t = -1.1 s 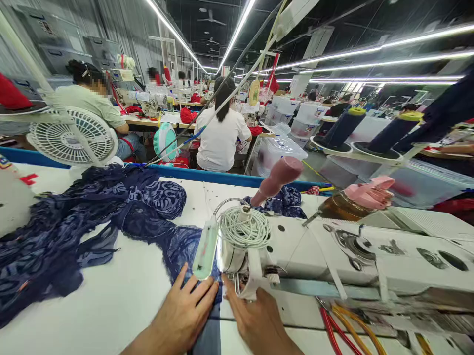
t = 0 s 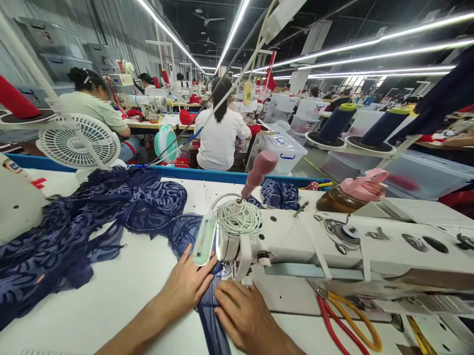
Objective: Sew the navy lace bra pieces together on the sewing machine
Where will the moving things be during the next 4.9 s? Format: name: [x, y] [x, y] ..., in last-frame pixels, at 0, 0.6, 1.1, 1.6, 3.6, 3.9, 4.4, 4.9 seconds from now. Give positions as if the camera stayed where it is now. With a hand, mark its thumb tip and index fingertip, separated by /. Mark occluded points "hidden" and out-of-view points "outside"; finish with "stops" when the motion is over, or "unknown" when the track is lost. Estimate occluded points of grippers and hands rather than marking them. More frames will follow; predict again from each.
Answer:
navy lace bra: [201, 264] [184, 266] [197, 309] outside [212, 317] [217, 311] [210, 313] [210, 319]
left hand: [209, 274]/[220, 259] [170, 265]/[161, 273] unknown
right hand: [220, 307]/[214, 295] [223, 307]/[219, 315] unknown

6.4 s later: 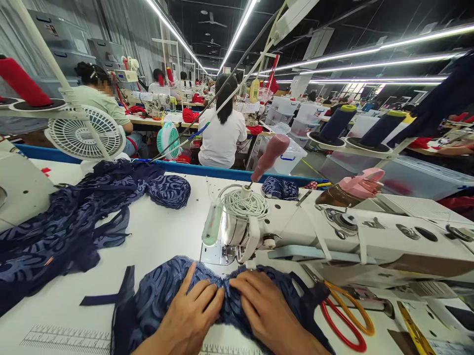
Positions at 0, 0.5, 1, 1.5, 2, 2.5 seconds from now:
navy lace bra: [221, 300] [219, 299] [217, 302] [217, 302] [216, 300] [210, 299]
left hand: [221, 305]/[226, 290] [220, 305]/[226, 291] [211, 283]/[218, 272] [218, 282]/[221, 283] [212, 274]/[213, 277] outside/[231, 308]
right hand: [245, 293]/[227, 290] [248, 294]/[226, 286] [227, 286]/[220, 270] [228, 282]/[225, 284] [228, 277]/[225, 280] [221, 273]/[223, 276]

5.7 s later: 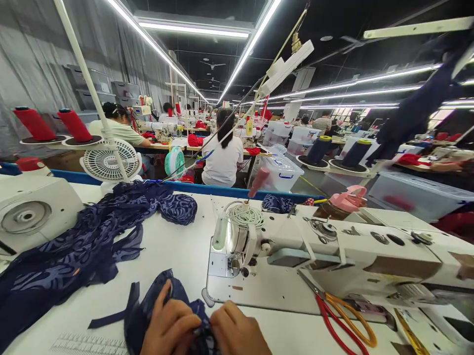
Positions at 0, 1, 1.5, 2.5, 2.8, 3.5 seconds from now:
navy lace bra: [169, 314] [181, 268] [185, 266] [191, 264] [193, 261] [192, 260]
left hand: [186, 315]/[193, 320] [214, 306]/[217, 290] [221, 312]/[221, 283] [228, 309]/[229, 282] [229, 310]/[231, 282] [226, 296]/[230, 282]
right hand: [208, 316]/[201, 321] [243, 278]/[237, 281] unknown

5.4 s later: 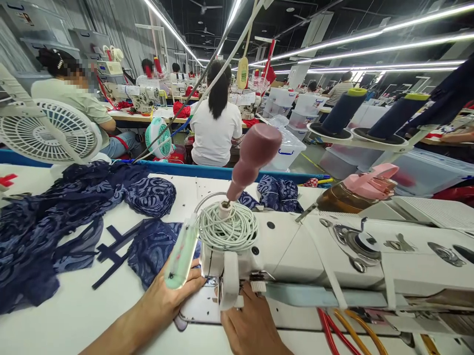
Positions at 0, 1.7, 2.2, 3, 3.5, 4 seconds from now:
navy lace bra: [159, 252] [133, 303] [116, 321] outside outside outside
scissors with red and orange handles: [344, 330] [362, 350] [343, 335] stops
right hand: [230, 302]/[218, 299] [314, 320]/[290, 302] unknown

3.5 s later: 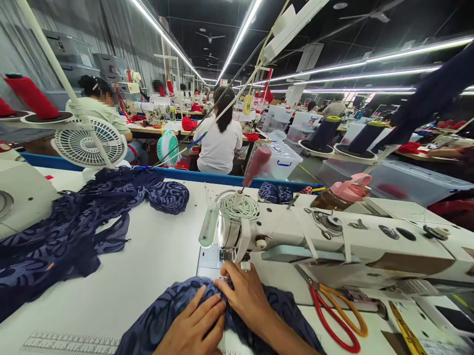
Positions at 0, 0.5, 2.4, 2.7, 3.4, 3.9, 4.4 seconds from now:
navy lace bra: [222, 316] [221, 325] [233, 333] [225, 321] [221, 322] [210, 319] [209, 319]
scissors with red and orange handles: [327, 302] [327, 302] [278, 324] [296, 302] [299, 291] stops
left hand: [229, 339]/[226, 318] outside/[225, 329] [214, 316]/[215, 335] [212, 300]/[204, 302] [207, 308]/[218, 298] [211, 341]/[207, 311] [219, 344]/[217, 316]
right hand: [222, 276]/[221, 277] [222, 290]/[223, 282] [293, 325]/[293, 320] [291, 308]/[303, 300] [237, 312]/[226, 316] [226, 313]/[215, 312] [216, 288]/[219, 290]

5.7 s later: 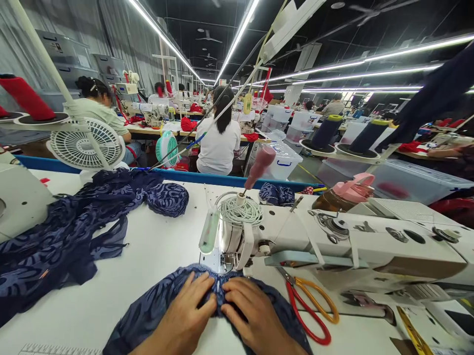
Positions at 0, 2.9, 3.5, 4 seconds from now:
navy lace bra: [215, 306] [161, 341] [119, 322] [152, 284]
left hand: [203, 303]/[217, 299] outside [119, 280]/[130, 269] [212, 325]/[207, 303]

